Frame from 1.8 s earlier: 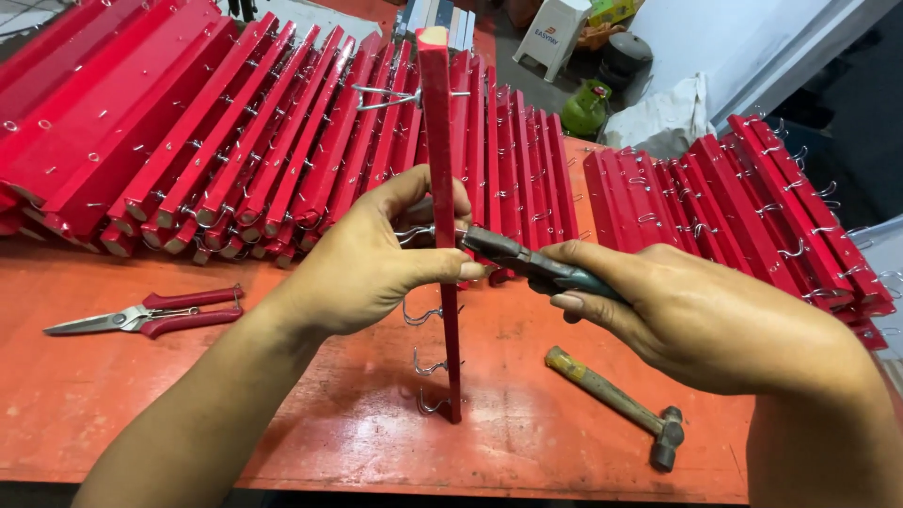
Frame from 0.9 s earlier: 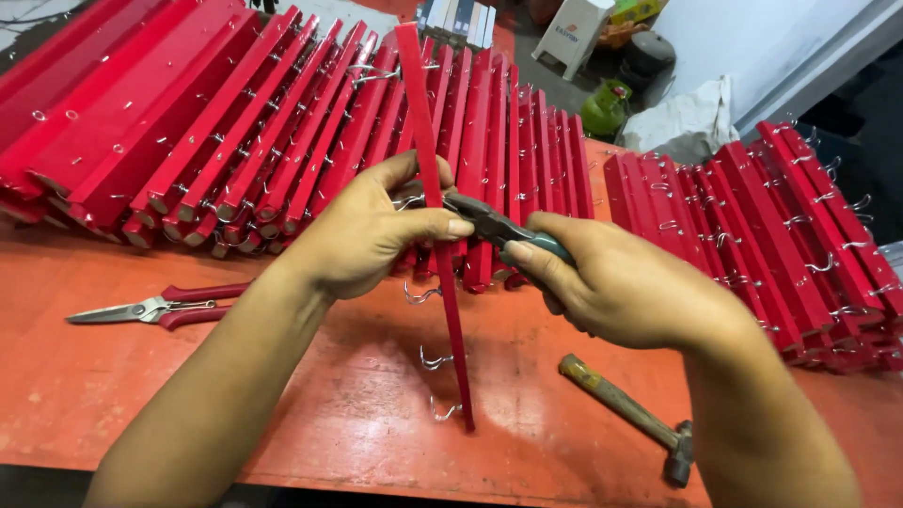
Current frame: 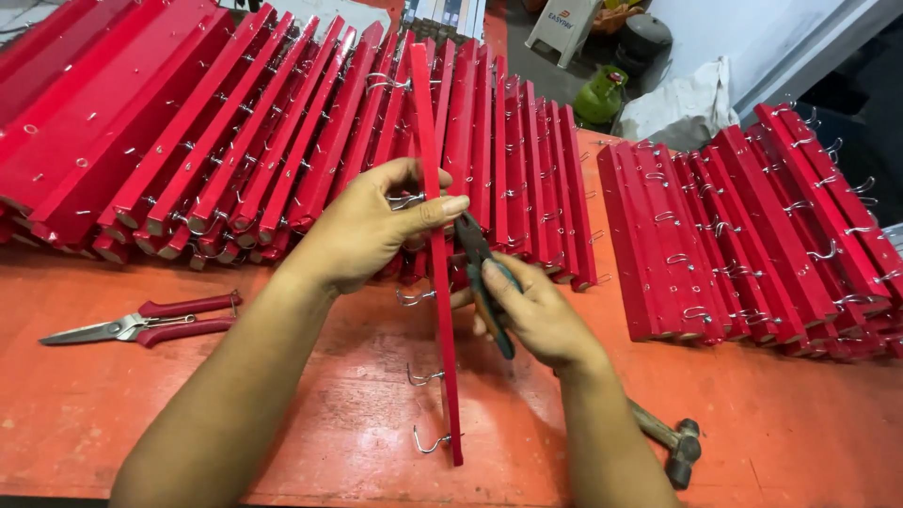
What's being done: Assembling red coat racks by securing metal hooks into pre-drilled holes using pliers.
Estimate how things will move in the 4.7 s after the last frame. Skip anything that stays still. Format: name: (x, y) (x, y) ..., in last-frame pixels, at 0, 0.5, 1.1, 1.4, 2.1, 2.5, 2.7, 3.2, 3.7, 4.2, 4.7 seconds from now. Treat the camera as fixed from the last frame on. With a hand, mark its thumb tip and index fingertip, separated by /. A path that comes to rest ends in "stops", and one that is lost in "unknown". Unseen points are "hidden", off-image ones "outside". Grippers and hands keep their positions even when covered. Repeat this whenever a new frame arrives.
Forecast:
pliers with dark teal handles: (483, 275) (503, 264) (505, 269) (508, 267) (500, 271) (484, 272) (510, 242) (436, 153) (408, 149) (401, 194) (499, 273)
red wooden coat rack with metal hooks: (439, 261) (462, 243) (448, 239) (453, 239) (441, 247) (414, 252) (412, 250) (410, 251) (408, 254) (410, 250) (414, 238)
left hand: (468, 209)/(455, 182) (367, 107)/(368, 56) (354, 121)/(357, 129) (363, 118)/(353, 141) (362, 174)/(379, 92) (373, 180)/(365, 116) (372, 173)/(350, 116) (375, 181)/(341, 128) (370, 180)/(340, 125) (369, 181)/(345, 116) (341, 152)/(339, 83)
right hand: (482, 264)/(455, 274) (460, 315)/(497, 306) (462, 321)/(475, 272) (463, 320)/(480, 267) (458, 329)/(475, 289) (481, 307)/(480, 308) (516, 279)/(511, 284) (458, 188)/(461, 168) (415, 162)/(496, 202) (410, 205)/(438, 264) (487, 323)/(492, 306)

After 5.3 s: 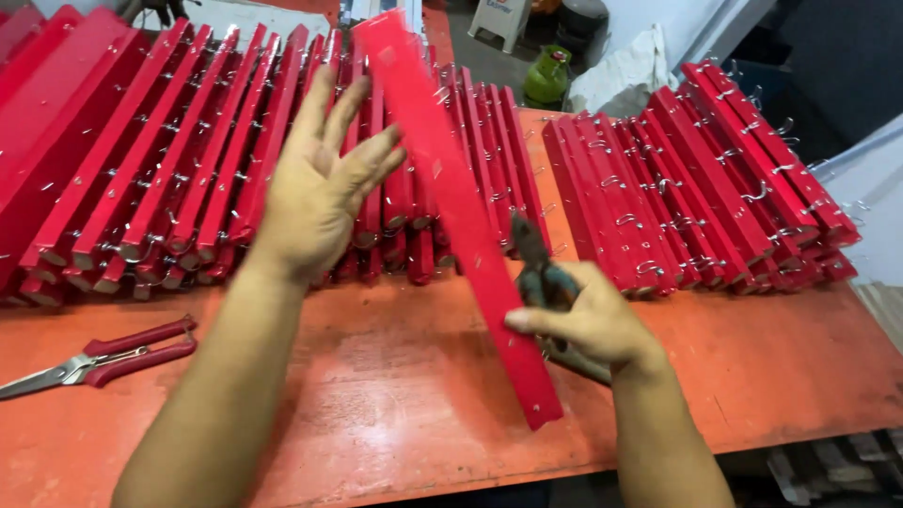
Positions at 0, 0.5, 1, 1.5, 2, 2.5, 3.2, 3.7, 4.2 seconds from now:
pliers with dark teal handles: (538, 268) (573, 138) (511, 131) (528, 142) (630, 188) (661, 209) (674, 206) (670, 210) (692, 200)
red wooden coat rack with metal hooks: (463, 226) (542, 152) (567, 166) (583, 202) (583, 202) (583, 202) (579, 194) stops
red wooden coat rack with metal hooks: (621, 206) (621, 206) (621, 206) (621, 206) (621, 206) (621, 206) (621, 206) (624, 196) (634, 192)
left hand: (376, 135)/(320, 70) (470, 217)/(468, 184) (465, 217)/(461, 188) (465, 214)/(462, 186) (465, 203)/(464, 177) (602, 247)/(608, 223) (598, 267)/(604, 247) stops
right hand: (508, 319)/(544, 315) (550, 183)/(569, 183) (497, 174)/(520, 161) (512, 163)/(525, 163) (620, 216)/(628, 208) (659, 240)/(666, 234) (659, 241)/(679, 233) (646, 243)/(671, 235) (663, 232)/(685, 225)

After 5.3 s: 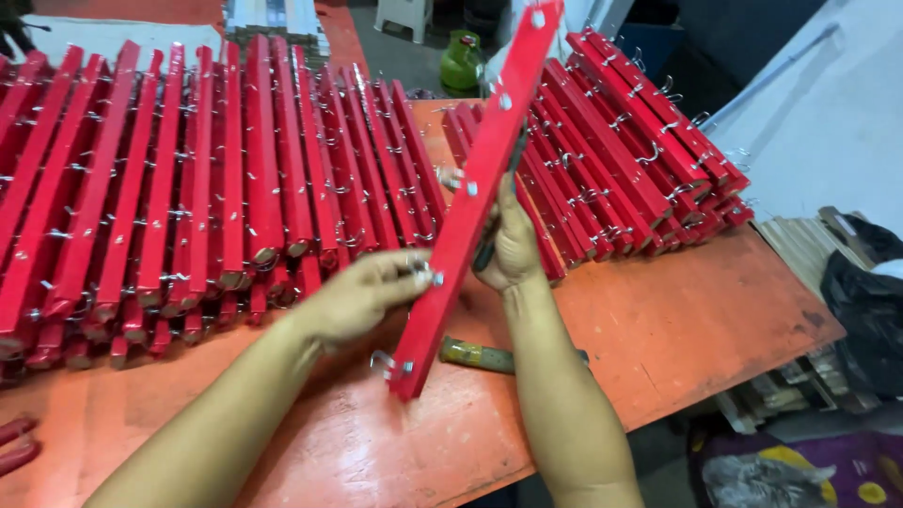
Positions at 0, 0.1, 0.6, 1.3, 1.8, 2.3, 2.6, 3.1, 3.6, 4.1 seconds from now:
pliers with dark teal handles: (505, 198) (507, 179) (361, 279) (270, 364) (244, 374) (229, 385) (246, 346) (210, 307) (204, 307) (210, 360)
red wooden coat rack with metal hooks: (477, 198) (461, 235) (323, 332) (214, 406) (183, 423) (159, 447) (138, 453) (131, 457) (138, 449) (156, 446)
left hand: (433, 283)/(456, 266) (419, 319)/(446, 299) (186, 304)/(229, 280) (103, 244)/(162, 213) (85, 278)/(151, 241) (131, 331)/(146, 268) (128, 348)/(119, 276) (134, 353)/(118, 283) (143, 345)/(131, 282) (140, 343)/(141, 281)
right hand: (500, 159)/(481, 200) (497, 167)/(483, 208) (330, 316)/(314, 300) (235, 456)/(238, 407) (210, 480)/(224, 433) (194, 490)/(213, 456) (266, 383)/(299, 393) (221, 328)/(257, 342) (217, 328)/(262, 337) (214, 347)/(219, 406)

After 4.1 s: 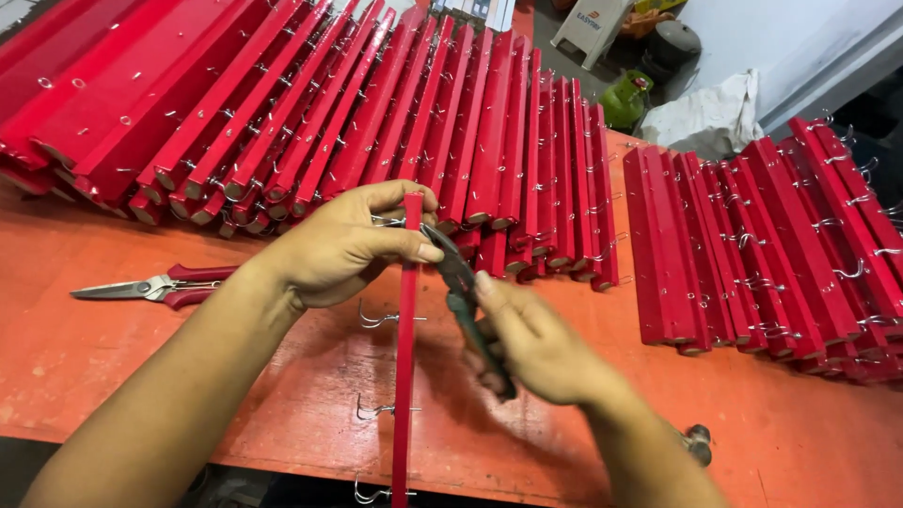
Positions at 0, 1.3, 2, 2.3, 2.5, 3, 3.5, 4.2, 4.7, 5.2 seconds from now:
pliers with dark teal handles: (464, 292) (498, 314) (502, 309) (527, 346) (514, 347) (496, 352) (466, 368) (563, 280) (544, 279) (589, 328)
red wooden coat rack with metal hooks: (406, 339) (462, 352) (437, 340) (433, 342) (434, 345) (428, 346) (430, 340) (545, 236) (510, 235) (499, 232)
left hand: (435, 258)/(443, 210) (449, 284)/(477, 276) (455, 332)/(465, 283) (468, 344)/(472, 287) (466, 350)/(473, 289) (453, 347)/(460, 297) (462, 318)/(464, 277) (518, 295)/(511, 212) (520, 319)/(524, 265) (511, 334)/(512, 277)
right hand: (478, 283)/(451, 330) (451, 363)/(467, 328) (494, 340)/(489, 354) (550, 368)/(515, 358) (541, 371)/(506, 358) (514, 352)/(498, 385) (468, 375)/(451, 399) (503, 326)/(525, 323) (482, 330)/(501, 295) (590, 363)/(576, 330)

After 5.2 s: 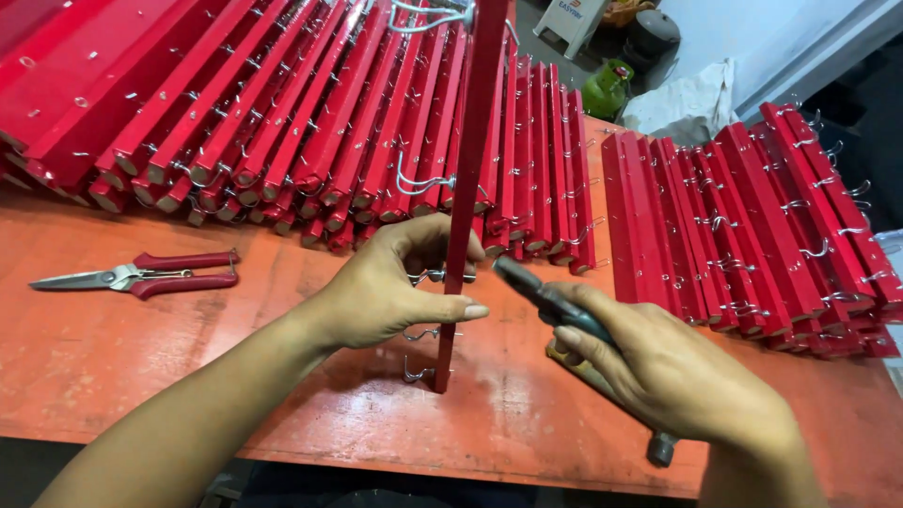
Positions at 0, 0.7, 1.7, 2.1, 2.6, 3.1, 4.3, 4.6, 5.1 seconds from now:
pliers with dark teal handles: (557, 306) (531, 307) (510, 278) (545, 258) (597, 239) (549, 309) (467, 360) (469, 347) (533, 360)
red wooden coat rack with metal hooks: (464, 212) (465, 209) (459, 239) (495, 264) (569, 268) (531, 280) (434, 340) (434, 341) (442, 347)
left hand: (478, 314)/(479, 257) (473, 308)/(476, 254) (482, 242)/(483, 200) (438, 210)/(459, 226) (458, 244)/(489, 261) (431, 374)/(445, 393) (460, 246)/(465, 220) (458, 258)/(472, 236) (470, 275)/(484, 244)
right hand: (558, 341)/(546, 309) (533, 331)/(565, 343) (474, 327)/(482, 300) (570, 267)/(499, 262) (558, 283)/(547, 246) (557, 268)/(537, 248) (439, 375)/(432, 355) (442, 372)/(438, 352) (548, 374)/(534, 392)

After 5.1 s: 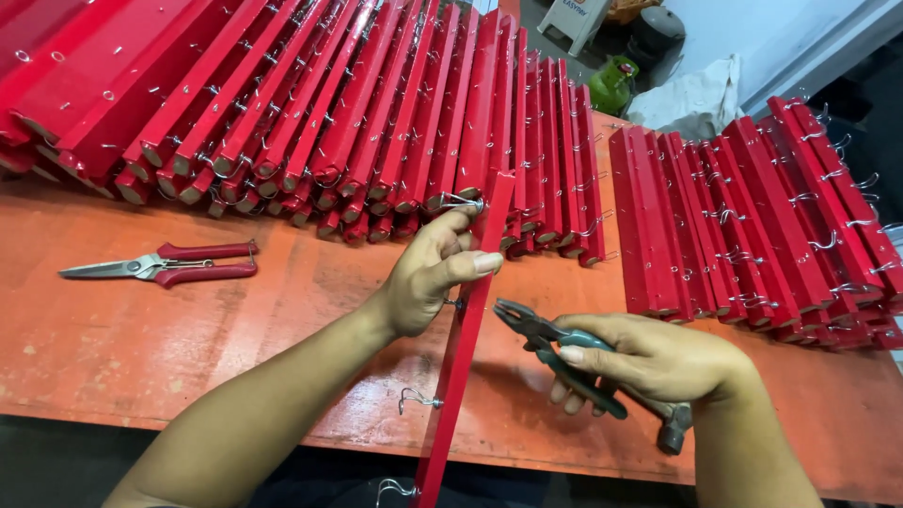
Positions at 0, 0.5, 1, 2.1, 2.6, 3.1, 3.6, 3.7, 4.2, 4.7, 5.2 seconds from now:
pliers with dark teal handles: (550, 341) (534, 336) (466, 360) (488, 360) (492, 371) (586, 284) (571, 264) (569, 260) (472, 292) (513, 304) (474, 359)
red wooden coat rack with metal hooks: (463, 327) (461, 321) (439, 315) (460, 338) (460, 344) (477, 354) (466, 340) (460, 338) (430, 330) (442, 326) (481, 331)
left hand: (491, 257)/(502, 229) (484, 255)/(501, 229) (452, 236)/(466, 222) (508, 93)/(516, 175) (531, 171)/(489, 191) (541, 178)/(508, 207) (524, 171)/(500, 203) (519, 166)/(498, 200) (464, 148)/(458, 184) (448, 91)/(492, 163) (520, 134)/(537, 175)
right hand: (565, 353)/(551, 373) (543, 338)/(533, 374) (484, 339)/(464, 412) (449, 415)/(448, 365) (469, 409)/(469, 385) (624, 310)/(580, 311) (599, 284)/(575, 301) (595, 274)/(589, 304) (493, 278)/(444, 326) (477, 335)/(495, 299) (500, 345)/(484, 322)

